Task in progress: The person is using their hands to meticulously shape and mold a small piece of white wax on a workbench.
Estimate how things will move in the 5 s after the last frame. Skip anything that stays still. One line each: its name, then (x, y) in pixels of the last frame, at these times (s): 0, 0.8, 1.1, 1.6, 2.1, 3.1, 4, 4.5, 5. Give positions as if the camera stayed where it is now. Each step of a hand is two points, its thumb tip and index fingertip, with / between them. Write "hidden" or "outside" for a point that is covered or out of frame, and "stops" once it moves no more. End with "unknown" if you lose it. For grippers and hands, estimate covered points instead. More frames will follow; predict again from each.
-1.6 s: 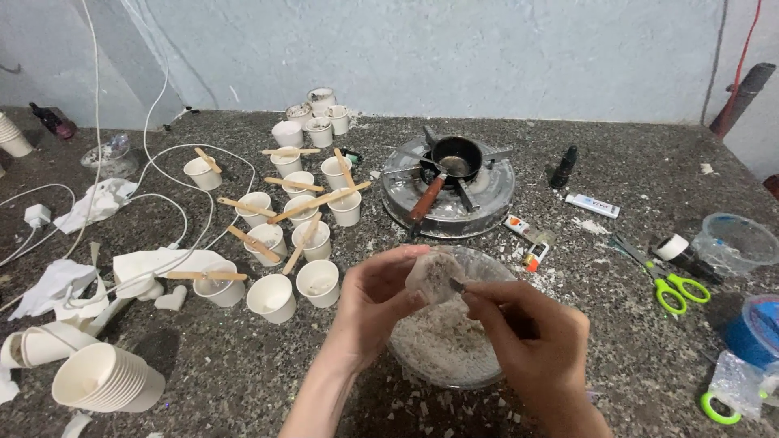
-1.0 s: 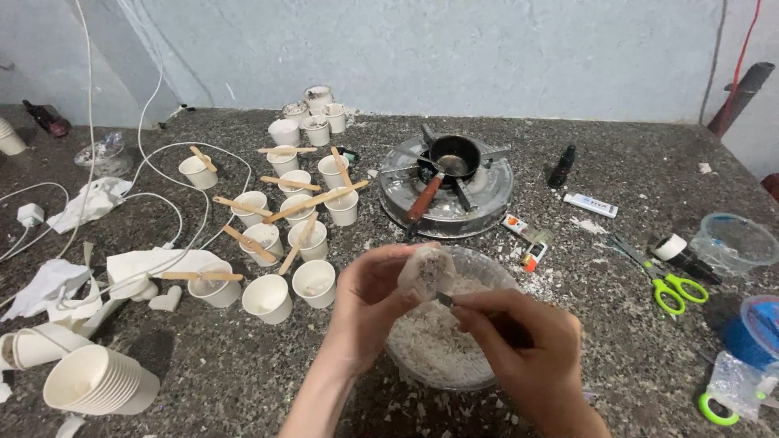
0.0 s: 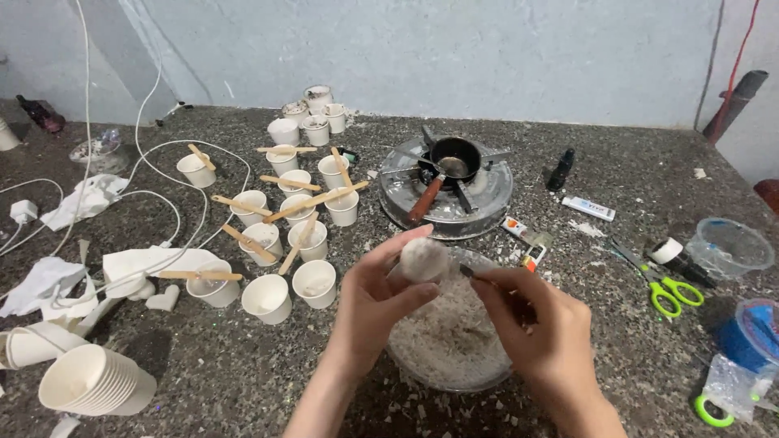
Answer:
white wax piece: (424, 259) (439, 276) (438, 276) (436, 281) (432, 277) (445, 294) (430, 280) (450, 307) (429, 279)
small metal blade: (467, 271) (458, 294) (461, 293) (456, 296) (446, 303) (477, 276) (446, 305) (498, 276) (447, 297)
left hand: (435, 290)/(427, 230) (448, 304)/(443, 256) (447, 307)/(440, 255) (443, 312)/(441, 257) (441, 303)/(437, 253) (448, 326)/(448, 269) (440, 309)/(434, 255) (447, 333)/(452, 280) (437, 309)/(434, 257)
right hand: (480, 292)/(477, 278) (472, 312)/(474, 296) (474, 311)/(474, 300) (471, 308)/(470, 297) (461, 316)/(460, 304) (489, 296)/(486, 286) (459, 316)/(460, 306) (495, 293)/(495, 280) (461, 310)/(461, 300)

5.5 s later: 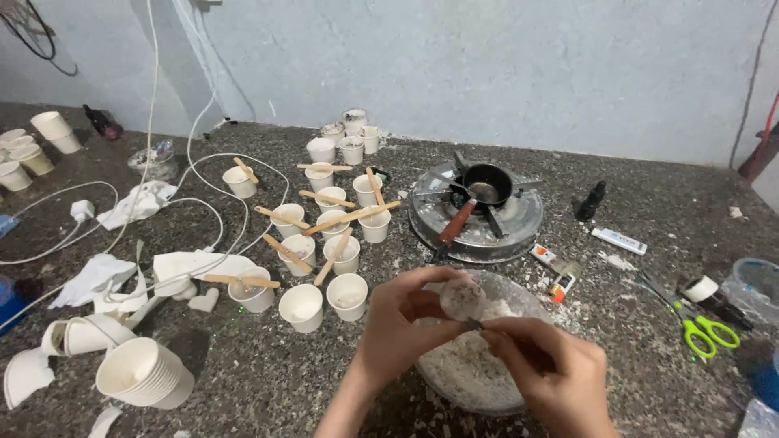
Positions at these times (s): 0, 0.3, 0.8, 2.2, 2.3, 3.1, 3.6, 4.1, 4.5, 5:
small metal blade: (475, 325) (478, 322) (472, 325) (472, 329) (473, 327) (477, 320) (495, 312) (475, 326) (478, 322) (519, 302)
left hand: (473, 323)/(467, 277) (474, 327)/(468, 278) (473, 327)/(464, 275) (473, 327)/(467, 276) (473, 325)/(468, 275) (468, 337)/(469, 284) (469, 341)/(468, 283) (471, 329)/(467, 281) (469, 336)/(467, 284) (469, 346)/(471, 290)
right hand: (490, 337)/(490, 326) (493, 335)/(493, 325) (488, 339)/(489, 327) (487, 342)/(487, 331) (487, 341)/(488, 330) (491, 334)/(493, 325) (511, 327)/(512, 317) (488, 339)/(490, 329) (490, 334)/(495, 326) (529, 315)/(529, 303)

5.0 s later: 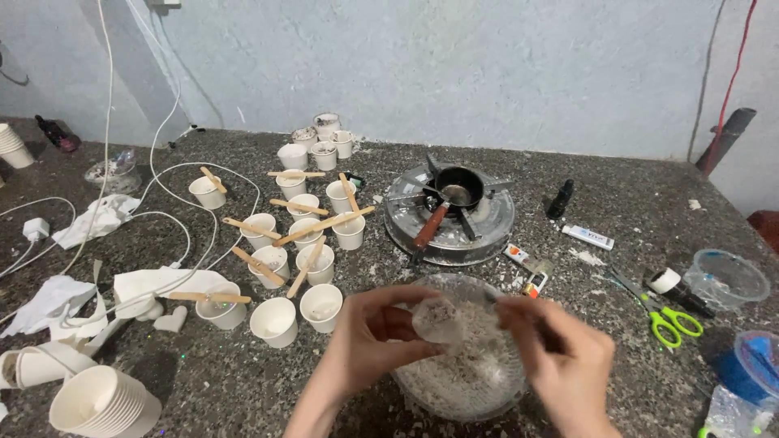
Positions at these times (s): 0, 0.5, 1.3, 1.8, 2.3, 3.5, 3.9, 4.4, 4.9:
small metal blade: (493, 304) (443, 334) (461, 321) (448, 334) (454, 325) (482, 304) (456, 322) (455, 326) (455, 319)
right hand: (503, 317)/(503, 305) (459, 347)/(459, 335) (479, 333)/(481, 321) (459, 350)/(464, 336) (468, 340)/(470, 328) (489, 322)/(490, 314) (469, 335)/(470, 327) (471, 339)/(469, 328) (470, 332)/(471, 323)

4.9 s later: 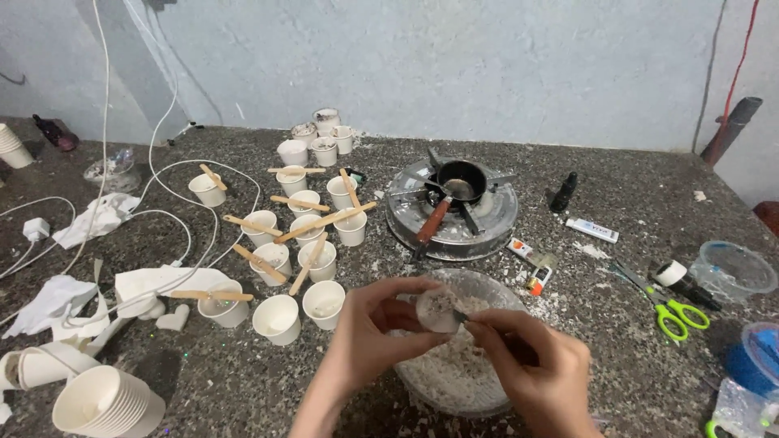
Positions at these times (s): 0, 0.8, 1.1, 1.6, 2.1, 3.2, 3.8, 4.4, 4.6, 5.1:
small metal blade: (460, 316) (472, 315) (460, 326) (451, 333) (459, 326) (461, 326) (454, 326) (464, 312) (503, 293) (446, 331)
left hand: (448, 338)/(445, 287) (450, 360)/(448, 300) (449, 341)/(443, 283) (449, 338)/(444, 286) (450, 343)/(443, 285) (445, 344)/(441, 286) (452, 339)/(448, 287) (447, 348)/(444, 290) (443, 341)/(438, 282) (441, 329)/(436, 274)
right hand: (475, 329)/(476, 320) (488, 327)/(489, 318) (474, 339)/(475, 333) (463, 347)/(468, 340) (470, 342)/(471, 332) (477, 339)/(478, 330) (467, 341)/(470, 330) (486, 324)/(489, 314) (514, 311)/(510, 299) (460, 342)/(454, 334)

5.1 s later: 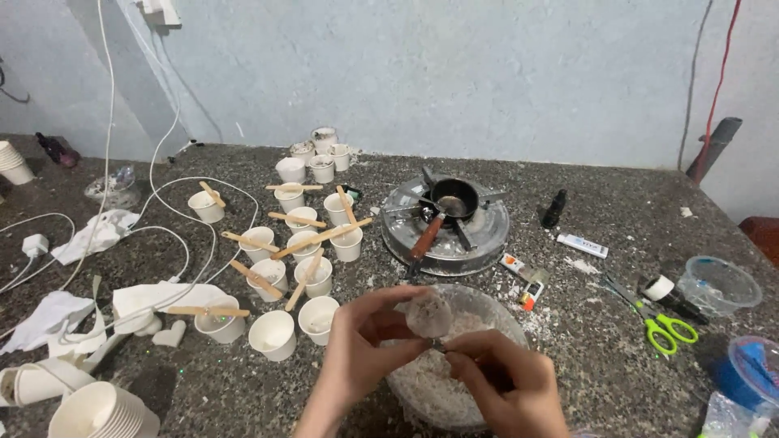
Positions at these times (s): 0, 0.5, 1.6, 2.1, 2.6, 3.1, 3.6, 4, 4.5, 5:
white wax piece: (428, 315) (430, 315) (431, 322) (433, 332) (428, 318) (430, 322) (430, 325) (432, 326) (419, 303) (420, 313)
small metal blade: (439, 346) (441, 342) (445, 340) (498, 308) (442, 349) (442, 346) (445, 340) (452, 330) (466, 317) (461, 317)
left hand: (434, 345)/(429, 290) (437, 342)/(431, 292) (441, 353)/(434, 302) (437, 365)/(435, 308) (431, 346)/(425, 291) (436, 350)/(428, 298) (437, 359)/(431, 300) (439, 356)/(436, 303) (424, 340)/(425, 282) (435, 332)/(433, 317)
right hand: (453, 357)/(447, 349) (458, 354)/(452, 348) (464, 356)/(462, 349) (510, 324)/(501, 320) (457, 363)/(456, 356) (458, 360)/(457, 356) (463, 352)/(461, 348) (468, 348)/(466, 341) (479, 335)/(479, 333) (474, 337)/(475, 336)

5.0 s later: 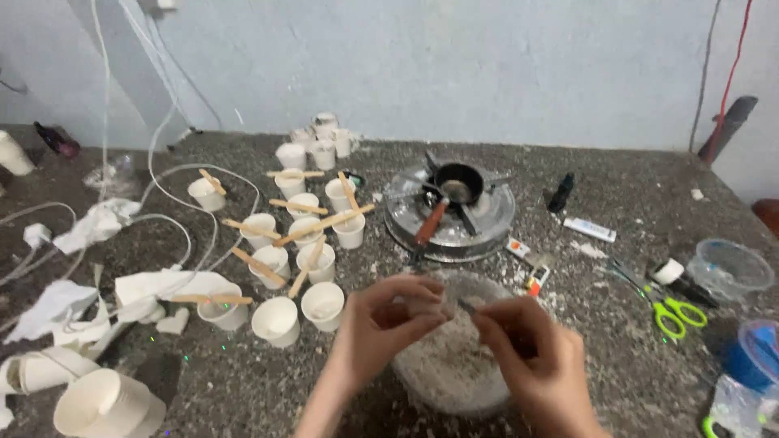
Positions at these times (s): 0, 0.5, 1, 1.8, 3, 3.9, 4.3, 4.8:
white wax piece: (425, 301) (418, 294) (426, 311) (431, 303) (440, 315) stops
small metal blade: (466, 305) (458, 308) (460, 307) (463, 305) (467, 312) (452, 329) (453, 326) (458, 324)
left hand: (440, 320)/(438, 304) (433, 309)/(434, 280) (445, 320)/(446, 303) (442, 328)/(439, 285) (454, 341)/(446, 306) (450, 334)/(441, 299) (452, 335)/(440, 302) (452, 336)/(441, 305)
right hand: (479, 325)/(481, 324) (469, 329)/(469, 324) (471, 328)/(473, 323) (474, 322)/(465, 307) (477, 335)/(476, 327) (465, 344)/(464, 335) (467, 343)/(466, 331) (470, 340)/(470, 334)

